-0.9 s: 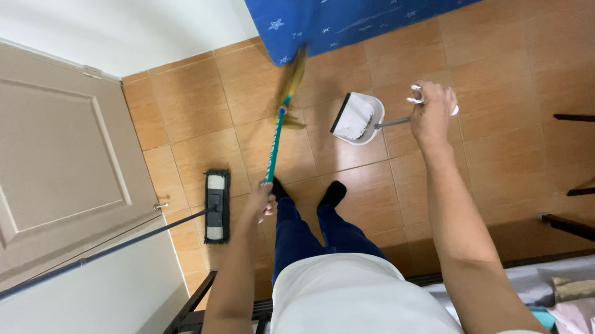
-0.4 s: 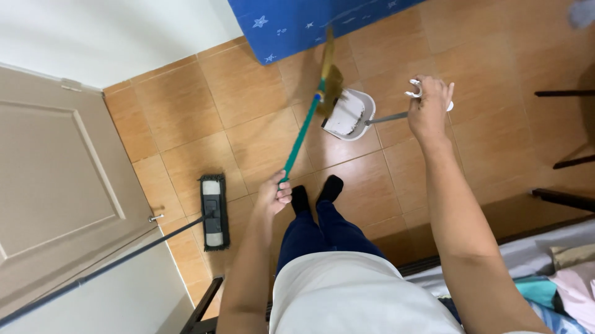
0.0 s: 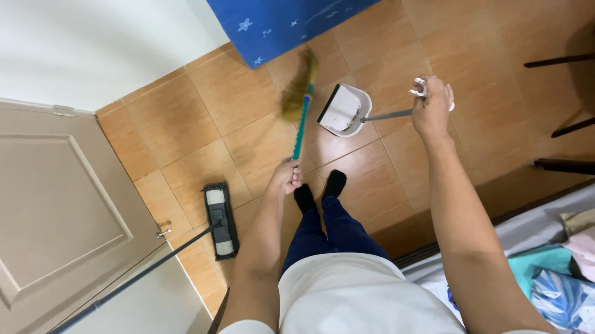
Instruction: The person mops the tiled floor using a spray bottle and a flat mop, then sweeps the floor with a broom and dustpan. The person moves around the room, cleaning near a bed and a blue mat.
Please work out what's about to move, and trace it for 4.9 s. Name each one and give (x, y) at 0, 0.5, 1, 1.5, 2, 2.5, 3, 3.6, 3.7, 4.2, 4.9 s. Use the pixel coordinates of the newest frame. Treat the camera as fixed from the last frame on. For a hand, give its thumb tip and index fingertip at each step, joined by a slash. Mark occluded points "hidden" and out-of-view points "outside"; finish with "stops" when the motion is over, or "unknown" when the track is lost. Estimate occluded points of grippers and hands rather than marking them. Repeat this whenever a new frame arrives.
straw broom with green handle: (306, 105) (317, 95) (306, 103) (354, 88) (427, 60) (435, 53) outside outside outside outside outside
white long-handled dustpan: (351, 113) (363, 111) (403, 66) (470, 64) (499, 67) (532, 57) (541, 44) outside outside outside outside
left hand: (300, 161)/(295, 159) (284, 181)/(281, 177) (308, 155)/(316, 159) (357, 121)/(362, 123) (393, 122)/(395, 125) (415, 90)/(418, 92) (423, 45)/(426, 47) outside/(485, 0) outside outside outside
right hand: (421, 93)/(417, 82) (501, 129)/(498, 127) (536, 165)/(545, 163) outside outside outside outside outside outside outside outside

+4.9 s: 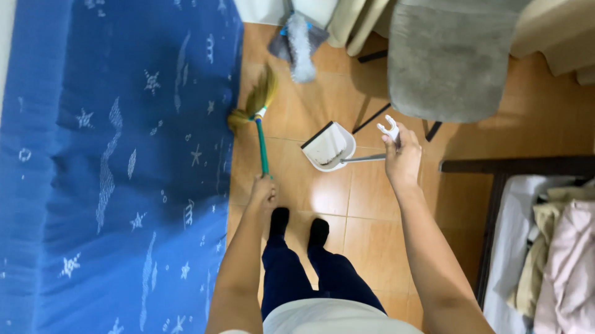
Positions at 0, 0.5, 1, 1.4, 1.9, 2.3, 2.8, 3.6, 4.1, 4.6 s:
straw broom with green handle: (259, 125) (308, 139) (368, 181) (378, 306) outside outside outside outside outside outside
white long-handled dustpan: (333, 150) (340, 155) (368, 209) (394, 258) (409, 294) outside outside outside outside outside
left hand: (268, 175)/(270, 179) (290, 210)/(289, 188) (353, 210)/(355, 218) (409, 302)/(395, 286) outside outside outside outside outside outside
right hand: (385, 137)/(394, 124) (423, 212)/(432, 214) (435, 309)/(440, 310) outside outside outside outside outside outside outside

